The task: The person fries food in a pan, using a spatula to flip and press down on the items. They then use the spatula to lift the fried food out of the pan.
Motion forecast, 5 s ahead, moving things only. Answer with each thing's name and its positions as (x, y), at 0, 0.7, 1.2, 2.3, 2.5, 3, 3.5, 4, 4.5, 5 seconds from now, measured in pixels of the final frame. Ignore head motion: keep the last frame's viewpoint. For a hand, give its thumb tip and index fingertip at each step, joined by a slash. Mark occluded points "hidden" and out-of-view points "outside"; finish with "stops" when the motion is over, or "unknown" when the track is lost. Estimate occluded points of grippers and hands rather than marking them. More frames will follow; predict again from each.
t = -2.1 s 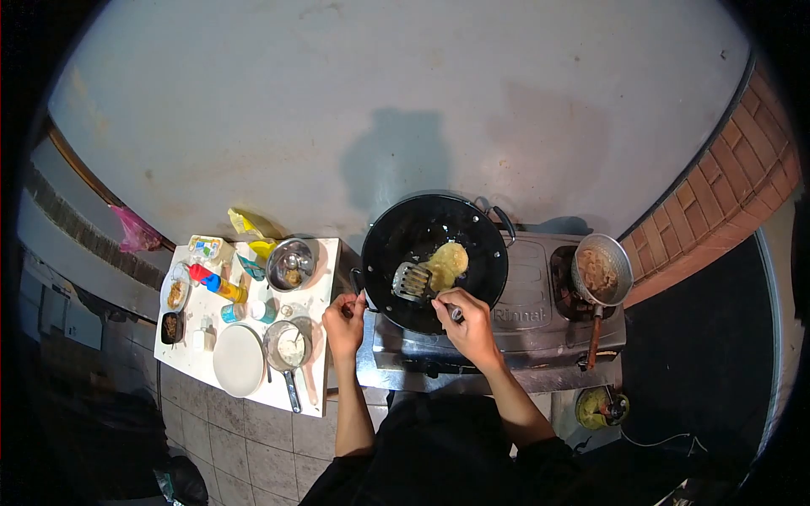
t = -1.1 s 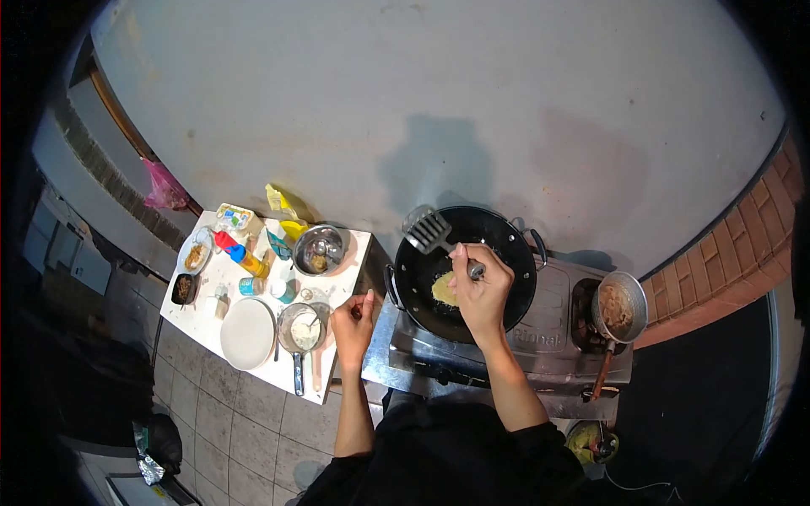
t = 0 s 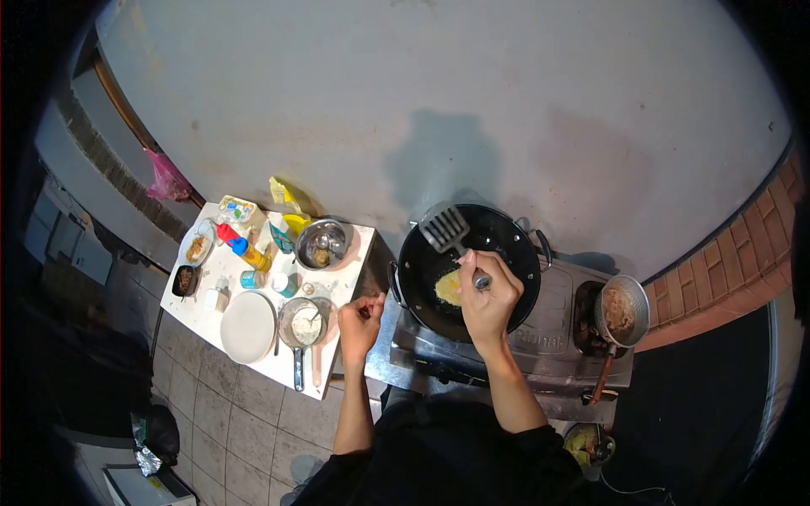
slotted metal spatula: (451, 238) (486, 270) (506, 287) (470, 292) (472, 292) (505, 294) (510, 273) (484, 304) (482, 312) (481, 316)
round golden fritter: (448, 288) (448, 288) (448, 288) (448, 288) (448, 288) (448, 288) (448, 288) (460, 285) (463, 290) (465, 296)
left hand: (382, 297)/(378, 304) (392, 292)/(388, 301) (394, 281)/(383, 278) (394, 284)/(387, 290) (397, 290)/(388, 291) (397, 288)/(387, 284) (396, 288)/(386, 285) stops
right hand: (466, 259)/(469, 262) (510, 275)/(508, 282) (535, 288)/(530, 298) (501, 305)/(492, 315) (501, 302)/(493, 314) (525, 301)/(524, 309) (504, 272)/(515, 275) (508, 290)/(507, 298) (512, 315)/(508, 319) (495, 309)/(501, 310)

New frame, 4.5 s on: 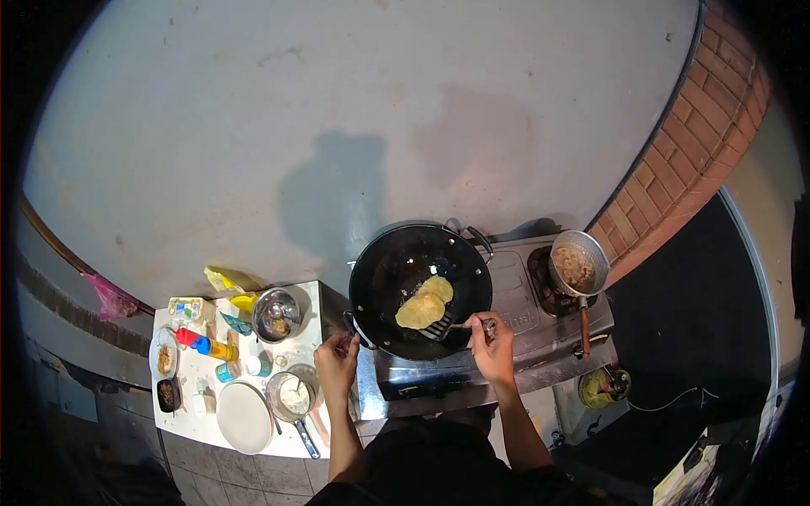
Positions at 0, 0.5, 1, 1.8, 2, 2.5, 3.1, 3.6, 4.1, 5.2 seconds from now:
slotted metal spatula: (445, 326) (445, 333) (453, 328) (443, 305) (432, 305) (437, 299) (397, 292) (383, 287) (416, 283) (456, 274)
round golden fritter: (420, 311) (424, 318) (425, 320) (406, 299) (404, 293) (409, 296) (389, 297) (374, 298) (405, 301) (430, 294)
right hand: (474, 318)/(471, 323) (455, 322)/(461, 320) (459, 319)/(468, 313) (464, 296)/(462, 298) (453, 296)/(452, 297) (447, 287)/(450, 285) (354, 255)/(372, 248) (340, 253)/(359, 245) (417, 246)/(429, 248) (468, 257)/(467, 254)

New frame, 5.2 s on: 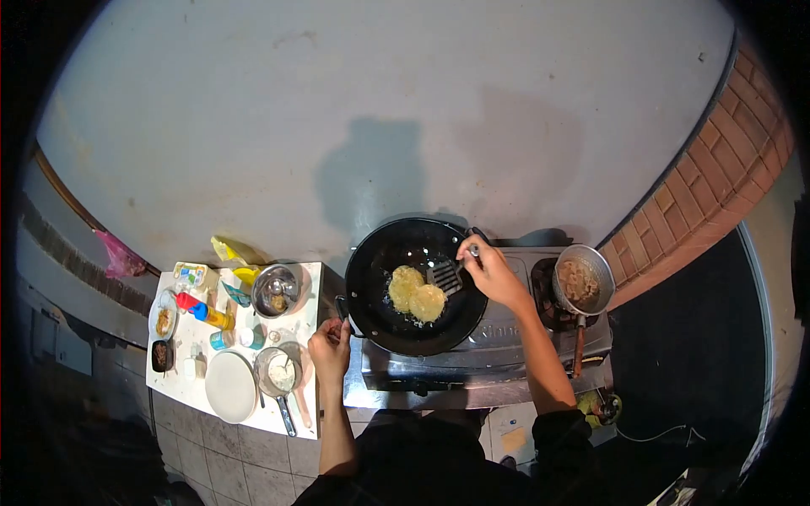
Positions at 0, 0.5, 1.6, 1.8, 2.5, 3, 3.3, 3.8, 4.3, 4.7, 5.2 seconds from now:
slotted metal spatula: (451, 273) (453, 291) (434, 295) (435, 300) (428, 301) (417, 296) (413, 294) (423, 313) (415, 291) (393, 267) (400, 288)
round golden fritter: (428, 302) (417, 310) (399, 311) (399, 311) (393, 310) (384, 309) (381, 310) (393, 311) (393, 297) (381, 292) (393, 294)
right hand: (466, 258)/(465, 255) (485, 263)/(482, 269) (466, 271)/(465, 275) (475, 279)/(472, 283) (464, 298)/(461, 299) (462, 285)/(459, 287) (450, 278)/(448, 278) (459, 294)/(458, 296) (425, 257)/(432, 258) (404, 224)/(416, 230) (420, 268)/(425, 267)

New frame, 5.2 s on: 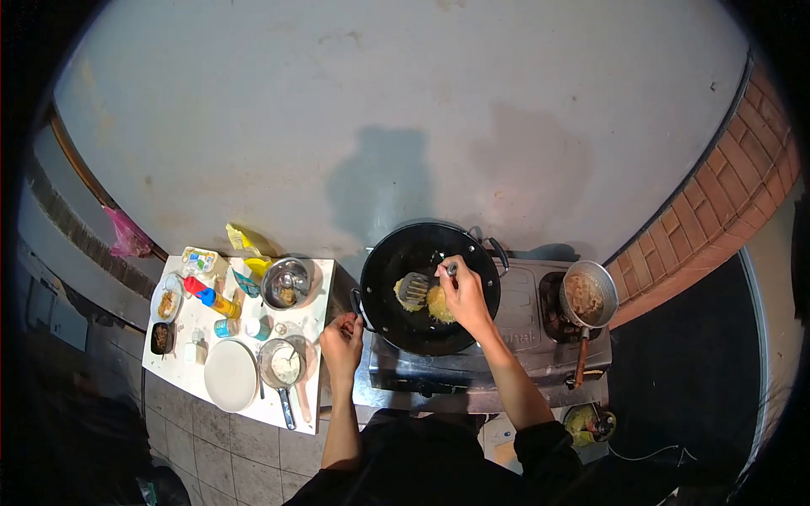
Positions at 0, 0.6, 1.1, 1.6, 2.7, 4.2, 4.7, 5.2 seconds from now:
slotted metal spatula: (419, 287) (450, 289) (434, 308) (436, 297) (458, 300) (464, 298) (473, 297) (479, 301)
round golden fritter: (442, 304) (442, 304) (432, 299) (435, 304) (439, 290) (452, 288) (458, 301) (458, 313)
left hand: (360, 318)/(354, 320) (354, 315)/(349, 316) (357, 316)/(352, 317) (356, 316)/(350, 321) (337, 327)/(339, 329) (356, 340)/(351, 335) (359, 315)/(351, 310) (361, 314)/(352, 309)
right hand: (440, 269)/(445, 268) (484, 280)/(485, 278) (477, 300)/(475, 302) (468, 292)/(467, 290) (500, 301)/(501, 300) (495, 311)/(494, 306) (503, 331)/(502, 324) (500, 323)/(502, 320)

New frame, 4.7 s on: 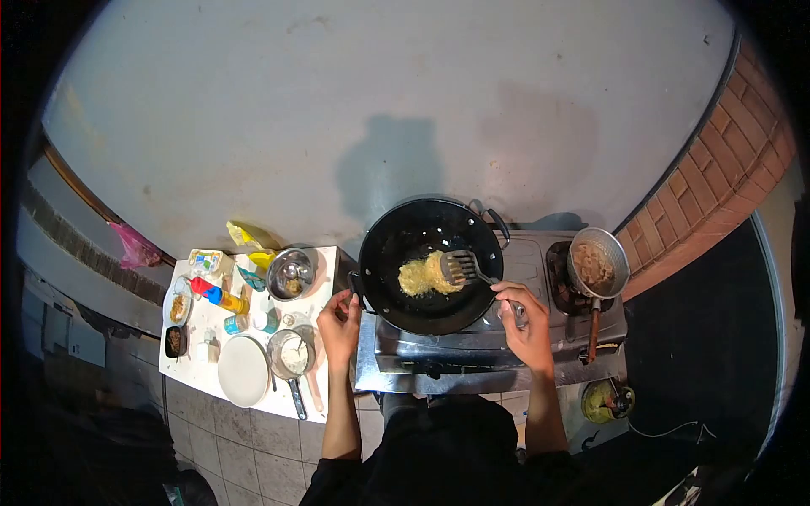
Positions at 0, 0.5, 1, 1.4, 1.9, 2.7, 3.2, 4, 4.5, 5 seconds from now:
slotted metal spatula: (468, 269) (475, 274) (465, 278) (461, 282) (459, 261) (460, 265) (453, 288) (452, 293) (459, 280) (449, 293)
round golden fritter: (443, 272) (435, 287) stops
right hand: (503, 305)/(501, 296) (499, 297)/(501, 293) (481, 276)/(487, 277) (472, 279)/(480, 282) (472, 258)/(479, 257) (465, 269)/(475, 265) (467, 276)/(478, 278) (476, 266)/(484, 276) (469, 263)/(482, 264) (455, 275)/(469, 280)

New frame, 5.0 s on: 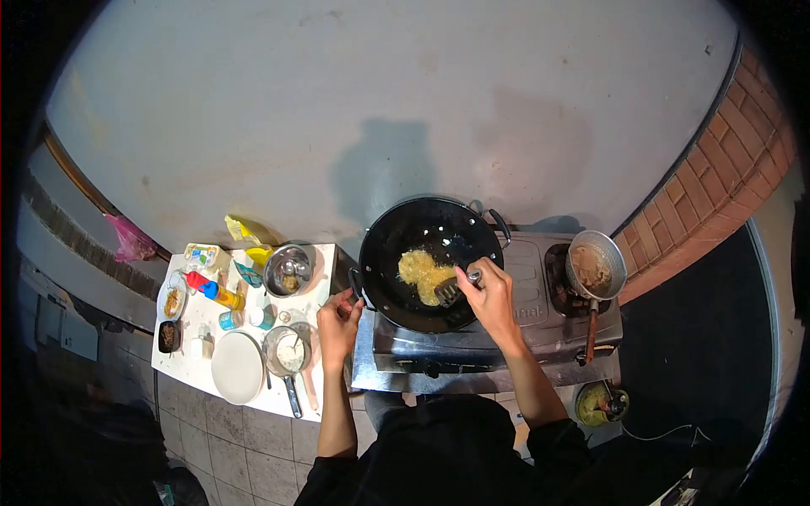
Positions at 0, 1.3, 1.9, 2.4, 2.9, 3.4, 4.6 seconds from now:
right hand: (458, 272)/(472, 278) (470, 265)/(481, 272) (475, 261)/(485, 268) (477, 269)/(483, 277) (480, 268)/(487, 277) (476, 265)/(484, 272) (476, 260)/(486, 273)

